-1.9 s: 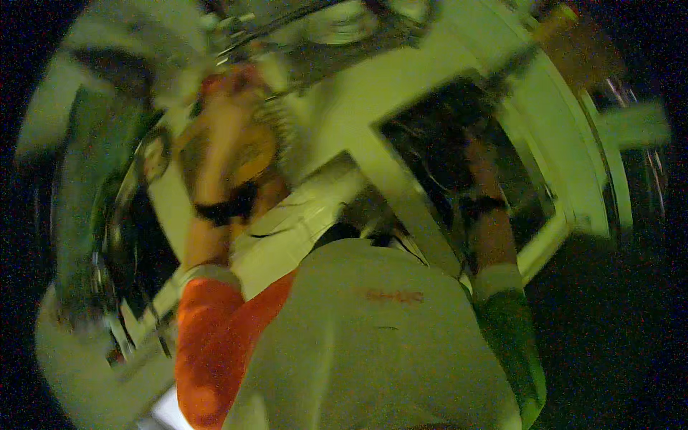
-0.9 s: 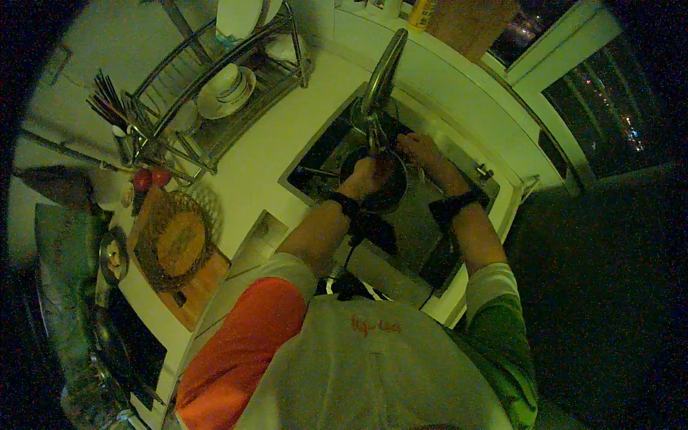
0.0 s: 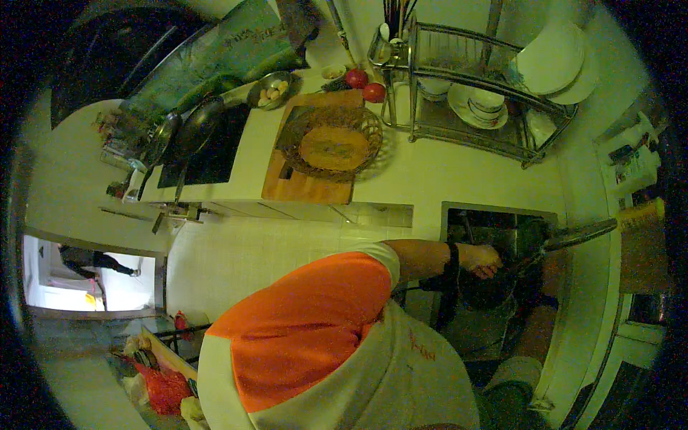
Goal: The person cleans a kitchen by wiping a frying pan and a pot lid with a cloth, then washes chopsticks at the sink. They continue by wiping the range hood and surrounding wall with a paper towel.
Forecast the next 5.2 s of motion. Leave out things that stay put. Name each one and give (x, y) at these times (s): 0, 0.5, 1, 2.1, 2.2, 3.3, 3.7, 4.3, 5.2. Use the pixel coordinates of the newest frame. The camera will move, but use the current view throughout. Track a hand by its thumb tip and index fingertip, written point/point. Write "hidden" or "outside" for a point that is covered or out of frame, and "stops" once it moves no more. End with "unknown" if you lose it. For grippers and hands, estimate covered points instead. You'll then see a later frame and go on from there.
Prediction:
white paper towel: hidden hidden hidden (445, 226) (478, 232) (201, 181) (183, 125) (225, 133) (237, 133)
left hand: (499, 258)/(499, 266) (492, 272)/(494, 275) (497, 278)/(501, 280) (424, 206)/(428, 218) (418, 202)/(423, 210) (190, 187)/(196, 187) (183, 178)/(188, 174) (198, 178)/(205, 180) (206, 182)/(214, 185)
right hand: (551, 247)/(555, 244) (522, 296)/(524, 291) (510, 285)/(519, 280) (444, 243)/(458, 230) (461, 236)/(473, 233) (205, 169)/(206, 166) (177, 118)/(181, 116) (226, 132)/(217, 134) (234, 126)/(238, 123)

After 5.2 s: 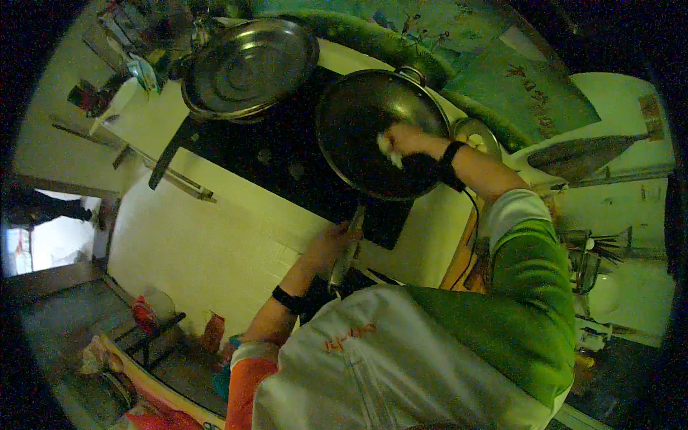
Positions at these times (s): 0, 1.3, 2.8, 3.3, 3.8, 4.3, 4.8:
white paper towel: (389, 147) (348, 108) (377, 142) (361, 149) (359, 151) (385, 139) (461, 159)
large steel pot lid: (251, 69) (251, 69) (251, 69) (247, 66) (254, 53) (284, 27) (399, 139)
left hand: (358, 233)/(356, 233) (359, 233)/(356, 236) (295, 174)/(304, 179) (229, 108)/(231, 112) (231, 77)/(237, 81) (231, 89)/(236, 93) (335, 208)/(339, 201)
right hand: (394, 136)/(396, 133) (352, 120)/(346, 107) (383, 130)/(373, 129) (369, 138)/(360, 135) (367, 140)/(358, 139) (402, 132)/(394, 128) (488, 161)/(488, 157)

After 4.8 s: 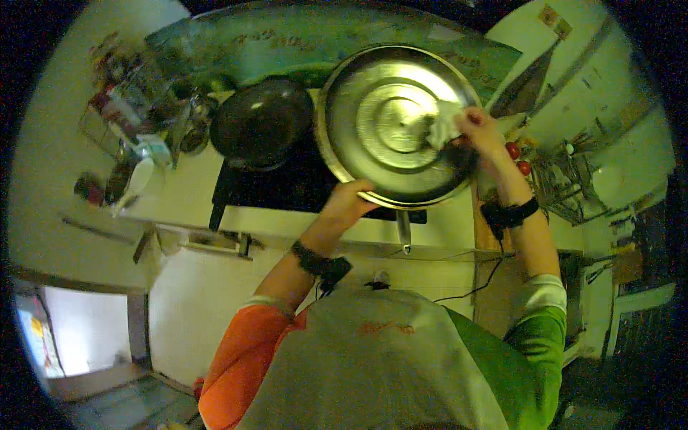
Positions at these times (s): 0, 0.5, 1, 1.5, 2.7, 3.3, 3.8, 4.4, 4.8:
white paper towel: (444, 125) (407, 193) (454, 213) (476, 180) (464, 226) (497, 178) (493, 164) (516, 149) (477, 179)
large steel pot lid: (401, 126) (446, 154) (481, 182) (502, 199) (478, 177) (475, 194) (475, 203) (464, 183) (442, 123)
left hand: (377, 192)/(377, 188) (422, 210)/(423, 196) (451, 238)/(448, 230) (465, 243)/(461, 242) (450, 233)/(444, 225) (442, 237)/(442, 223) (438, 245)/(436, 230) (430, 240)/(427, 222) (442, 215)/(427, 192)
right hand: (461, 116)/(460, 116) (422, 203)/(420, 197) (470, 218)/(470, 212) (484, 180)/(484, 176) (477, 221)/(473, 215) (506, 184)/(505, 180) (503, 159)/(504, 150) (525, 143)/(532, 136) (486, 181)/(486, 185)

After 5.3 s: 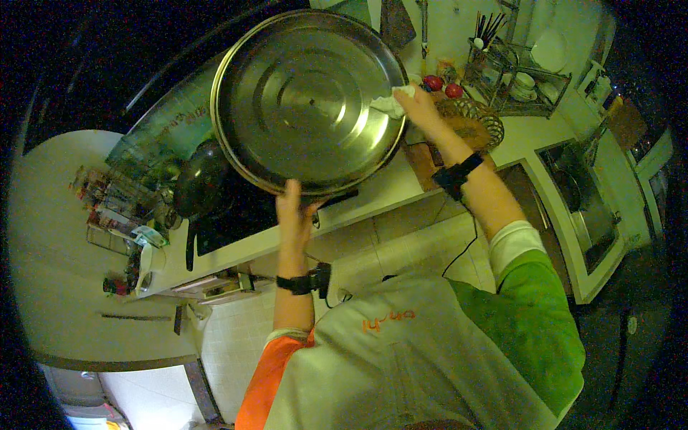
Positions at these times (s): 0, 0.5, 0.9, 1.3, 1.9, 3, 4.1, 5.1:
white paper towel: (392, 102) (381, 72) (364, 129) (367, 113) (406, 84) (397, 153) (327, 120) hidden
large steel pot lid: (312, 103) (295, 109) (277, 100) (282, 105) (309, 76) (282, 115) (385, 129) (358, 87)
left hand: (296, 181)/(303, 178) (292, 190)/(293, 189) (294, 174)/(296, 175) (310, 169)/(314, 167) (258, 164)/(283, 143) (305, 171)/(308, 169) (369, 200)/(369, 198) (338, 175)/(345, 167)
right hand: (390, 92)/(392, 94) (386, 57)/(377, 71) (374, 115)/(363, 125) (376, 101)/(368, 105) (411, 69)/(400, 70) (421, 135)/(392, 140) (343, 122)/(337, 118) (377, 103)/(363, 108)

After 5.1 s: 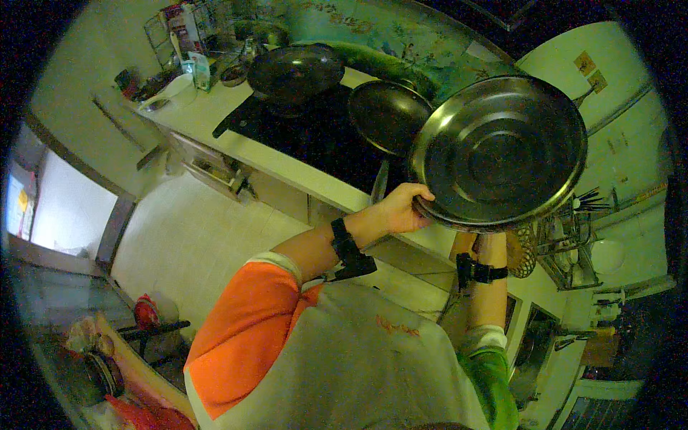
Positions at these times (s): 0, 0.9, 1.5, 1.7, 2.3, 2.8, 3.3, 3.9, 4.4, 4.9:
white paper towel: hidden hidden (432, 111) (456, 174) (523, 300) (532, 301) (479, 374) (351, 387) (198, 300) hidden
large steel pot lid: (499, 153) (402, 125) (405, 118) (413, 115) stops
left hand: (426, 194)/(436, 194) (330, 136)/(345, 139) (335, 130)/(346, 136) (364, 161)/(375, 165) (510, 280)/(508, 284) (538, 292)/(535, 302) (515, 352)/(505, 360) outside outside outside
right hand: (508, 183)/(492, 173) (413, 110)/(427, 105) (424, 111)/(434, 101) (460, 167)/(458, 157) (532, 302)/(533, 293) (532, 302)/(537, 296) (487, 378)/(484, 375) (344, 398)/(346, 393) (181, 303)/(185, 300) (222, 333)/(227, 328)

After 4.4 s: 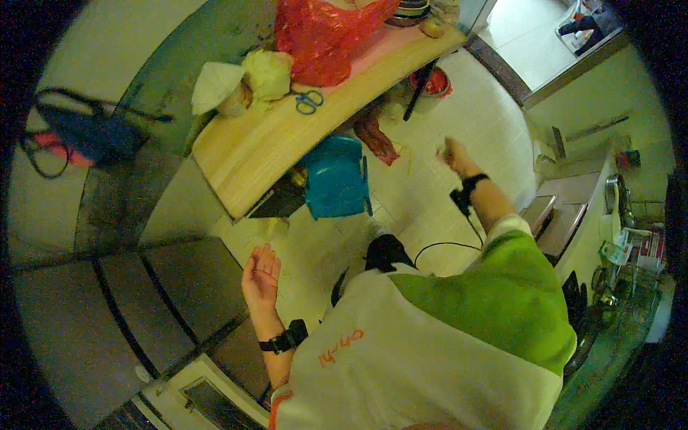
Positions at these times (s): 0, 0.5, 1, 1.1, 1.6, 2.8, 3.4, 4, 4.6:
left hand: (248, 260)/(256, 249) (267, 225)/(274, 218) (240, 328)/(246, 319) (246, 344)/(251, 335) (260, 388)/(255, 382) outside stops
right hand: (445, 137)/(443, 140) (404, 161)/(407, 168) (286, 226)/(294, 226) (276, 236)/(284, 233) (241, 335)/(246, 332) outside outside outside outside

